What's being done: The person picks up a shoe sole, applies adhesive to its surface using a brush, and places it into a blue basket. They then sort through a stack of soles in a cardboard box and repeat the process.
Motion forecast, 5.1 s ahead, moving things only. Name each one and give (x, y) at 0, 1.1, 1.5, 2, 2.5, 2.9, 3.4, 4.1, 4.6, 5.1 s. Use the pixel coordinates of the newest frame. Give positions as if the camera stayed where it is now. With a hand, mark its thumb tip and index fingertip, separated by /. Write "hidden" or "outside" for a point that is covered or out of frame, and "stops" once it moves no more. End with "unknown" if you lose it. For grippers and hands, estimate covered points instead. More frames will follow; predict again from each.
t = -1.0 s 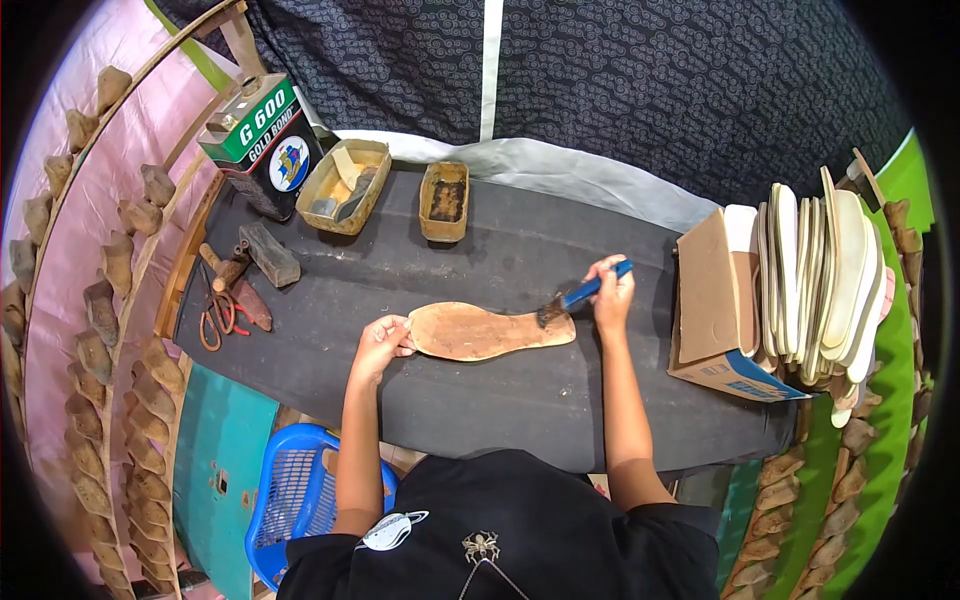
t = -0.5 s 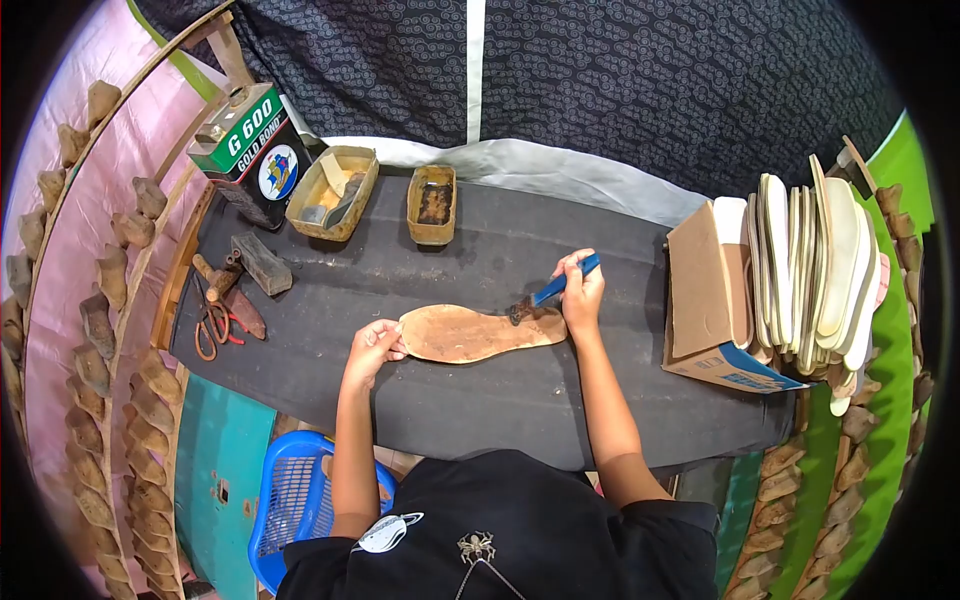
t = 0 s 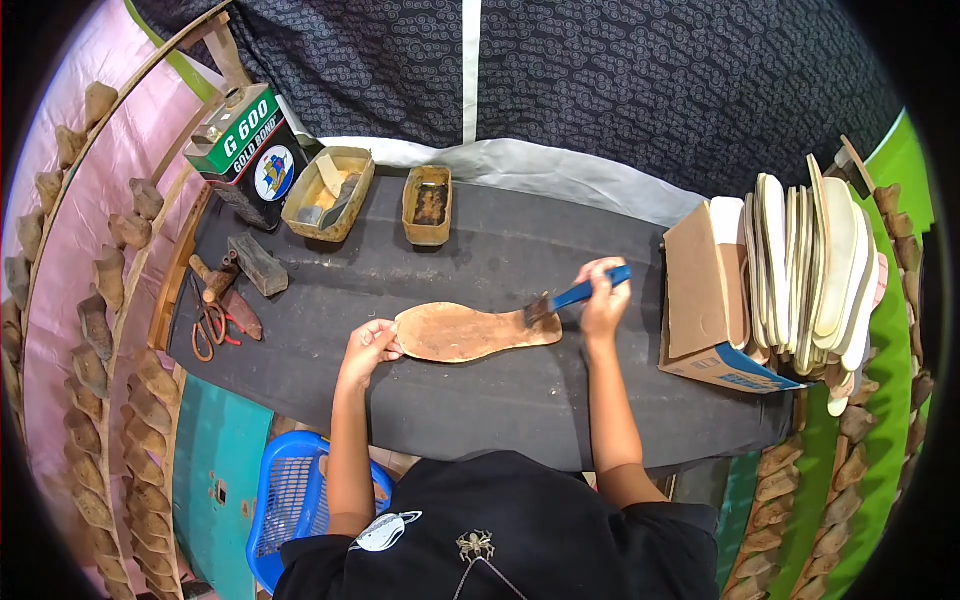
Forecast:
tan shoe sole: (471, 331) (470, 334) (457, 330) (405, 340) stops
blue-handled glue brush: (578, 292) (572, 329) (594, 287) (449, 214) (474, 200) (506, 277) (500, 278) (511, 275) (493, 326) (501, 317)
left hand: (394, 325)/(398, 330) (393, 326)/(398, 330) (378, 326)/(383, 332) (326, 347)/(334, 347) stops
right hand: (595, 269)/(593, 273) (581, 299)/(579, 313) (637, 261)/(618, 269) (460, 219)/(457, 207) (495, 209)/(490, 196) (534, 249)/(525, 257) (528, 249)/(520, 260) (537, 247)/(528, 256) (498, 306)/(501, 312) (516, 290)/(516, 299)

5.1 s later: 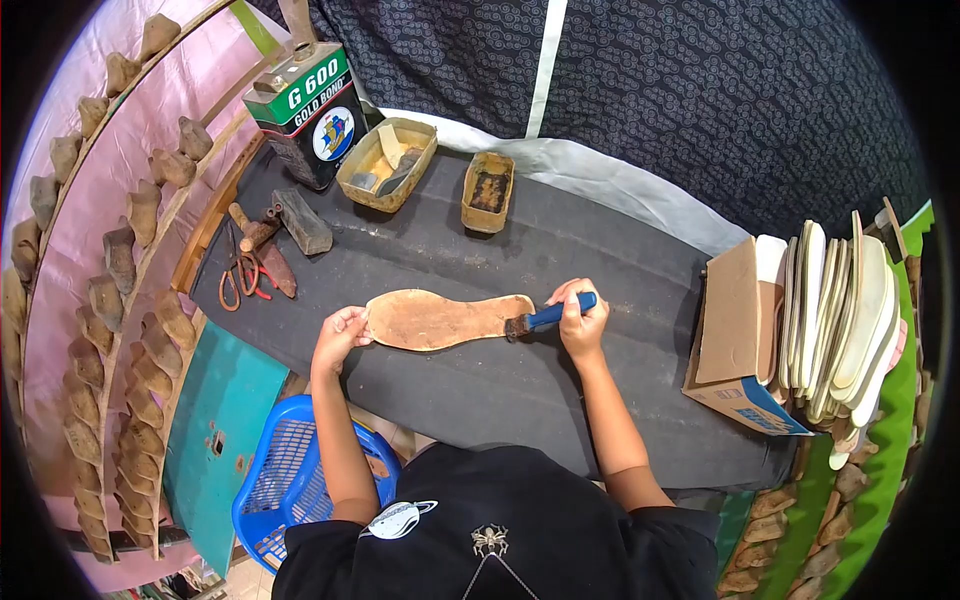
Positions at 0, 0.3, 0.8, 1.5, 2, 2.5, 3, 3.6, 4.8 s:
tan shoe sole: (444, 319) (444, 320) (445, 320) (446, 320) (446, 319) (446, 321) (444, 319) (446, 318) (298, 446)
blue-handled glue brush: (550, 313) (570, 304) (563, 287) (574, 276) (568, 271) (556, 196) (511, 201) (514, 204) (470, 255)
left hand: (365, 312)/(371, 314) (365, 314)/(371, 315) (365, 313)/(371, 315) (365, 313)/(371, 316) (364, 313)/(370, 316) (365, 312)/(370, 315) (364, 313)/(370, 315) (362, 307)/(369, 311) (237, 430)/(247, 428)
right hand: (570, 289)/(567, 299) (597, 276)/(588, 287) (574, 257)/(573, 268) (594, 244)/(586, 254) (591, 237)/(582, 244) (589, 204)/(581, 200) (510, 199)/(518, 195) (513, 212)/(528, 187) (353, 471)/(315, 413)

